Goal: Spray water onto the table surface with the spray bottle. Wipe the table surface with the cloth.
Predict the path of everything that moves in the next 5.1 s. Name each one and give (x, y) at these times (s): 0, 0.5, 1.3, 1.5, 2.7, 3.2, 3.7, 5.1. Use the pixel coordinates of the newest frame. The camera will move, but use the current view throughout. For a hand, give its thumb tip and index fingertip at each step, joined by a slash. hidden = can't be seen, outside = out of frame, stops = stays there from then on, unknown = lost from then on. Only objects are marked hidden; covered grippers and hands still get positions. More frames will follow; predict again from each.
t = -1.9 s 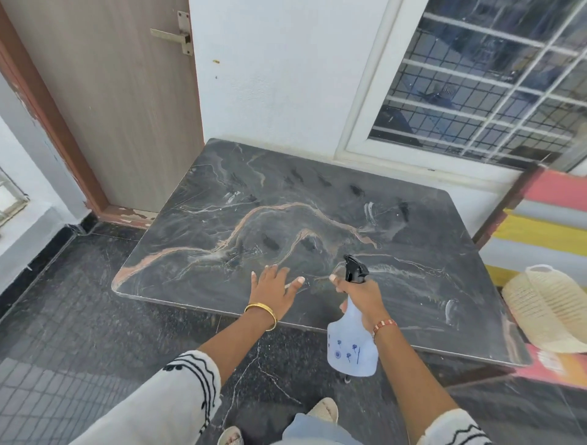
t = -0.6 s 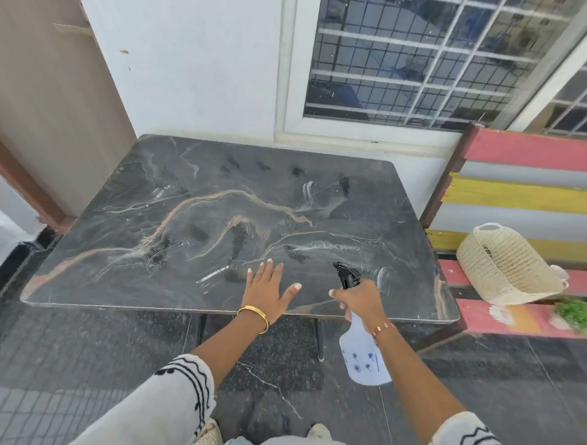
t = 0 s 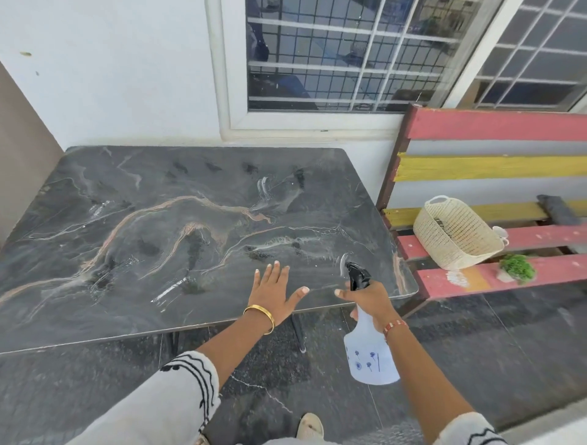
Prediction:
translucent spray bottle with black trigger: (369, 341) (405, 342) (431, 307) (423, 281) (410, 244) (475, 256) (528, 239) (469, 237)
left hand: (303, 287)/(286, 263) (347, 288)/(328, 264) (379, 269)/(358, 248) (372, 250)/(352, 232) (356, 204)/(337, 197) (418, 225)/(394, 218) (480, 231)/(463, 219) (464, 219)/(451, 216)
right hand: (335, 293)/(348, 292) (376, 295)/(383, 300) (404, 263)/(417, 269) (398, 239)/(408, 245) (374, 219)/(381, 220) (439, 225)/(444, 228) (512, 212)/(513, 213) (478, 236)/(474, 237)

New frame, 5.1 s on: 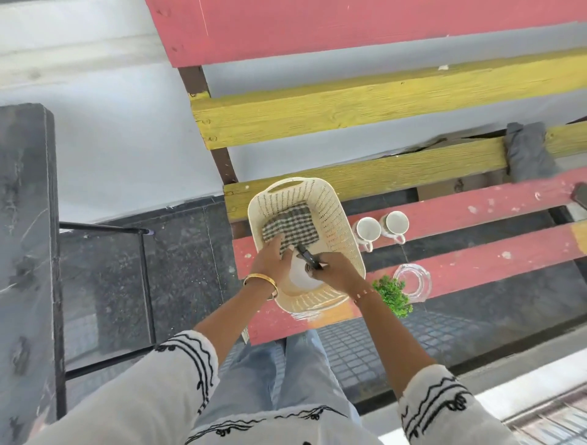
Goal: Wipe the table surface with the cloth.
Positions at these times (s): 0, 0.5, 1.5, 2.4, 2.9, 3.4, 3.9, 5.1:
black and white checkered cloth: (291, 226) (295, 222) (292, 212) (187, 271) outside outside outside outside
left hand: (290, 246)/(283, 230) (294, 221)/(288, 218) (271, 218)/(267, 213) (103, 289)/(99, 261) outside outside outside outside
right hand: (313, 274)/(311, 271) (321, 245)/(321, 237) (307, 209)/(315, 201) (120, 304)/(54, 244) outside outside outside outside

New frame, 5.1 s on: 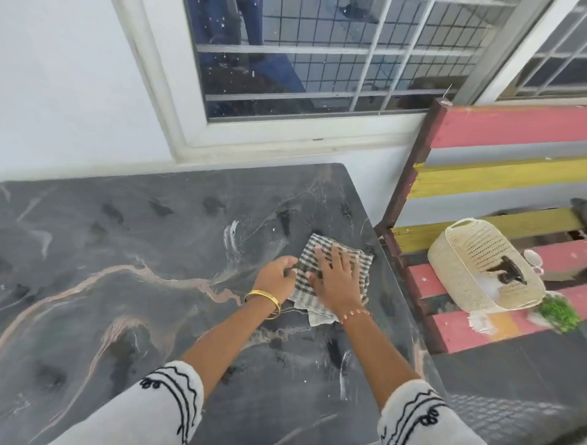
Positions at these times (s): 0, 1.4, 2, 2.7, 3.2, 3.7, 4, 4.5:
black and white checkered cloth: (332, 278) (326, 264) (347, 241) (335, 180) (291, 179) (286, 200) (316, 213) (295, 259)
left hand: (290, 270)/(296, 258) (306, 213)/(299, 202) (310, 205)/(307, 195) (308, 174)/(304, 166) (270, 170)/(260, 161) (281, 190)/(268, 176) (282, 205)/(274, 193) (237, 234)/(238, 218)
right hand: (309, 271)/(319, 246) (309, 265)/(319, 245) (329, 227)/(354, 216) (320, 171)/(339, 161) (268, 174)/(281, 157) (268, 201)/(266, 184) (300, 211)/(309, 191) (270, 253)/(299, 237)

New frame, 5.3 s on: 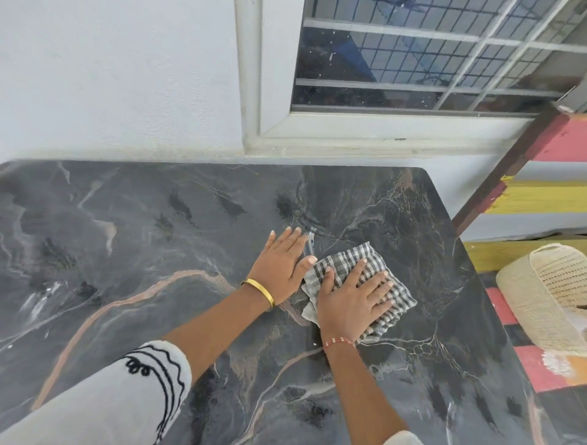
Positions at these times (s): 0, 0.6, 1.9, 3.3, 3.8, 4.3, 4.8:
black and white checkered cloth: (358, 291) (336, 213) (292, 234) (270, 341) (272, 254) (243, 284) (213, 298)
left hand: (312, 256)/(305, 230) (296, 210)/(286, 194) (283, 230)/(260, 205) (192, 327)/(201, 283) (196, 266)/(199, 238) (199, 276)/(199, 247) (151, 253)/(169, 225)
right hand: (329, 272)/(363, 263) (309, 200)/(338, 191) (267, 242)/(265, 213) (232, 334)/(269, 299) (234, 247)/(269, 224) (197, 302)/(220, 262) (163, 289)/(210, 273)

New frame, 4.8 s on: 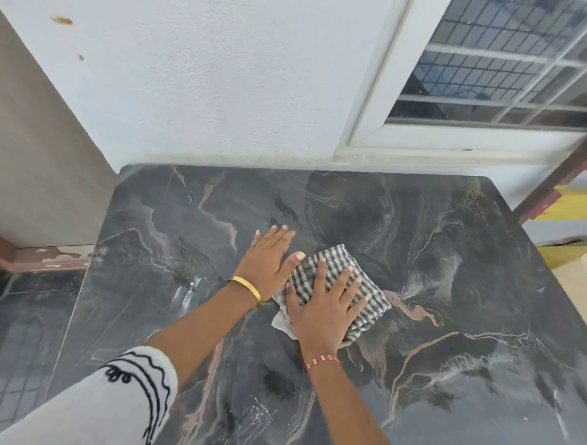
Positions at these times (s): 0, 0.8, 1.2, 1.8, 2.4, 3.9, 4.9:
black and white checkered cloth: (332, 295) (315, 191) (310, 191) (244, 188) (131, 202) (172, 219) (287, 258)
left hand: (302, 252)/(293, 227) (265, 194)/(262, 177) (233, 186)/(231, 169) (132, 172)/(144, 161) (63, 179)/(75, 162) (136, 202)/(137, 183) (205, 224)/(204, 209)
right hand: (290, 286)/(320, 272) (281, 184)/(310, 168) (279, 186)/(304, 168) (208, 180)/(239, 164) (97, 210)/(102, 191) (143, 229)/(154, 202) (303, 229)/(283, 233)

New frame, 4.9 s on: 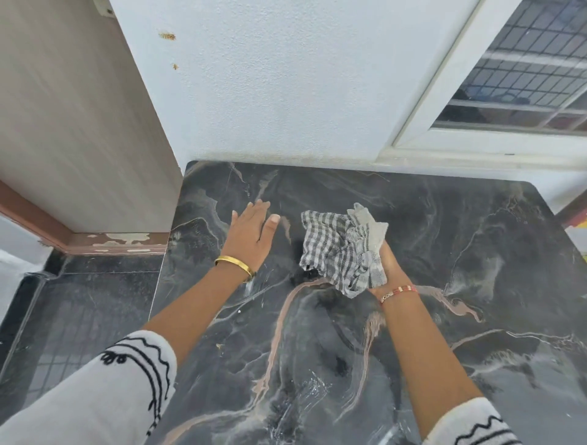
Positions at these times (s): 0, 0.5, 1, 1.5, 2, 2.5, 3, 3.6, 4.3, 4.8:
black and white checkered cloth: (343, 250) (352, 265) (360, 266) (320, 287) (196, 256) (199, 311) (290, 330) (273, 382) (172, 345) outside
left hand: (275, 214)/(268, 202) (323, 243)/(311, 227) (335, 259)/(325, 236) (234, 274)/(232, 248) (98, 296)/(106, 272) (128, 349)/(120, 330) (129, 401)/(140, 397) (107, 425)/(133, 403) (60, 421)/(70, 388) (65, 444)/(75, 404)
right hand: (359, 223)/(340, 226) (326, 257)/(331, 228) (329, 276)/(332, 249) (290, 273)/(319, 255) (159, 260)/(178, 229) (162, 332)/(176, 293) (260, 341)/(269, 301) (234, 378)/(266, 343) (124, 375)/(133, 329) outside/(125, 442)

